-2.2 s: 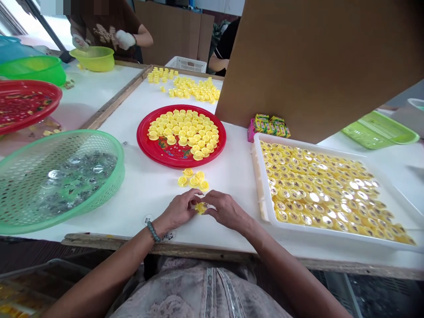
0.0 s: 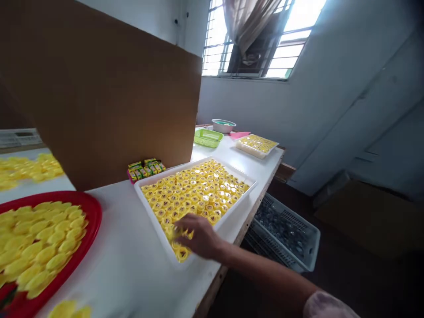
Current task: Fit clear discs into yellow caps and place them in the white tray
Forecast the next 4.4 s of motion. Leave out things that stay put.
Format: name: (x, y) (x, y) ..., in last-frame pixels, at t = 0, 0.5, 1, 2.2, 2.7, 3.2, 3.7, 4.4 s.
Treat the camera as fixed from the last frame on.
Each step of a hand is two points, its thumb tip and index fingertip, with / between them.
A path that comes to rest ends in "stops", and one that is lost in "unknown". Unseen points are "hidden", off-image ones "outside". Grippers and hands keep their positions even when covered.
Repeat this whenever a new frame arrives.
yellow cap: (178, 234) (230, 172) hidden hidden hidden hidden hidden hidden
right hand: (177, 238)/(175, 227) (229, 170)/(232, 169) (222, 167)/(222, 164) outside outside outside outside outside

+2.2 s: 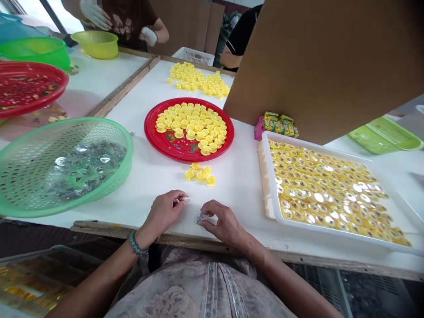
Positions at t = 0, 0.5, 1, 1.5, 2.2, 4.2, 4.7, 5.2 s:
yellow cap: (189, 175) (189, 175) (189, 175) (189, 175) (200, 198) (327, 197) (354, 206) hidden
clear printed disc: (201, 217) (207, 201) (206, 203) (209, 197) (212, 199) (332, 197) (356, 205) hidden
small thin glue applicator: (186, 199) (203, 200) (203, 196) (203, 192) hidden hidden (202, 197) (200, 199)
left hand: (188, 200)/(189, 200) (205, 202)/(205, 203) (205, 207)/(207, 195) (204, 191)/(201, 188) (197, 200)/(203, 193) unknown
right hand: (202, 221)/(202, 215) (209, 205)/(208, 195) (212, 202)/(205, 198) (205, 201)/(204, 192) (210, 204)/(206, 196) (332, 202)/(333, 198) (352, 204)/(355, 199) (348, 204)/(349, 196)

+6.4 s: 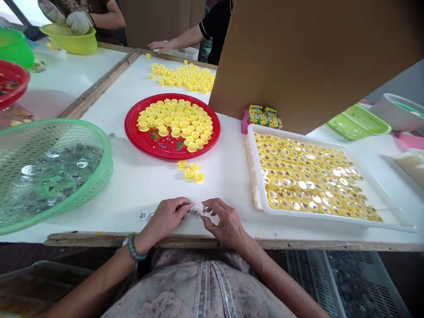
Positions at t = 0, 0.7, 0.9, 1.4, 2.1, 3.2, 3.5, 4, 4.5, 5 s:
yellow cap: (189, 174) (189, 174) (189, 174) (189, 174) (189, 174) (189, 174) (189, 174) (190, 175) (191, 192) (195, 194)
clear printed disc: (205, 209) (204, 203) (206, 203) (207, 198) (210, 192) (208, 196) (204, 197) (208, 194) (202, 194) (195, 192)
small thin glue applicator: (191, 205) (201, 196) (192, 192) (197, 192) (205, 192) (205, 195) (200, 193) hidden hidden hidden
left hand: (194, 206)/(196, 209) (202, 196)/(203, 200) (193, 190)/(193, 195) (196, 207)/(200, 206) (207, 195)/(206, 195) (205, 196)/(206, 195) (202, 193)/(201, 198) (191, 180)/(194, 170) (192, 196)/(196, 186) (193, 194)/(195, 192)
right hand: (206, 217)/(201, 205) (204, 205)/(201, 200) (217, 196)/(212, 195) (208, 207)/(203, 208) (213, 193)/(210, 194) (212, 197)/(212, 196) (206, 203)/(202, 191) (208, 199)/(208, 192) (203, 199)/(200, 190) (200, 196)/(195, 192)

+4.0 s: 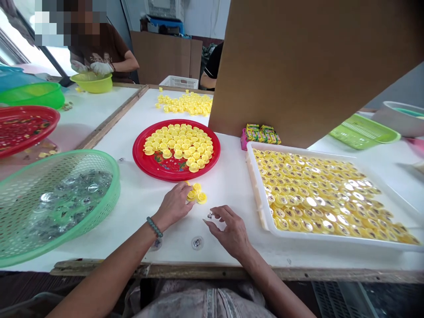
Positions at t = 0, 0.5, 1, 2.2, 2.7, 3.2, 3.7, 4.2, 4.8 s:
yellow cap: (192, 195) (193, 212) (197, 215) (212, 222) (374, 212) hidden hidden hidden hidden
clear printed disc: (210, 216) (204, 216) (197, 213) (213, 220) (373, 211) hidden hidden hidden hidden
clear printed disc: (197, 243) (197, 243) (197, 243) (197, 243) (197, 243) (197, 243) (200, 234) (202, 225) (206, 219)
small thin glue applicator: hidden hidden hidden (204, 211) (199, 212) (194, 214) (189, 220) (195, 219) (203, 219)
left hand: (193, 200)/(195, 190) (194, 217)/(198, 206) (196, 216)/(198, 213) (208, 215)/(203, 211) unknown
right hand: (210, 221)/(210, 213) (205, 221)/(202, 211) (202, 217)/(197, 214) (214, 228)/(214, 223) (366, 210)/(369, 207) (353, 204)/(351, 195) (198, 246)/(197, 248) (200, 235)/(202, 223) (208, 217)/(209, 218)

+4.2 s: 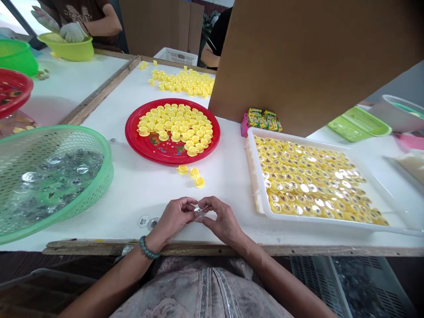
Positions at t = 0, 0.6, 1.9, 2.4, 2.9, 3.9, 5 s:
yellow cap: (199, 182) (199, 182) (199, 182) (199, 182) (199, 182) (213, 193) (214, 199)
clear printed disc: (200, 208) (205, 202) (207, 199) (208, 200) (208, 200) (214, 192) (217, 199)
small thin glue applicator: (194, 202) (202, 202) hidden hidden hidden hidden (216, 189)
left hand: (202, 212)/(200, 204) (204, 203)/(203, 202) (211, 202)/(211, 204) (206, 196)/(215, 197) (209, 197)/(211, 200) (211, 194)/(219, 192) (219, 192)/(215, 188)
right hand: (199, 217)/(200, 206) (208, 200)/(208, 202) (210, 193)/(209, 196) (208, 203)/(205, 195) (208, 203)/(206, 192) (220, 196)/(214, 190) (220, 203)/(222, 199)

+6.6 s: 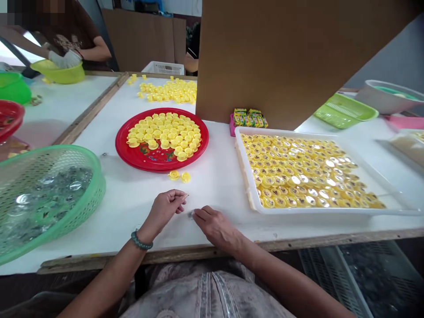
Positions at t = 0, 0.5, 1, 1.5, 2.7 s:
yellow cap: (185, 177) (185, 177) (185, 177) (185, 177) (198, 194)
clear printed disc: (191, 213) (185, 213) (194, 204) (195, 196) (202, 193)
small thin glue applicator: (186, 195) (182, 198) hidden hidden (196, 184)
left hand: (187, 196)/(187, 197) (181, 200)/(185, 198) (194, 203)/(195, 200) (196, 195)/(196, 198) (197, 197)/(199, 183)
right hand: (199, 224)/(195, 224) (192, 224)/(186, 222) (198, 206)/(194, 194) (194, 201)/(194, 190) (205, 196)/(199, 192)

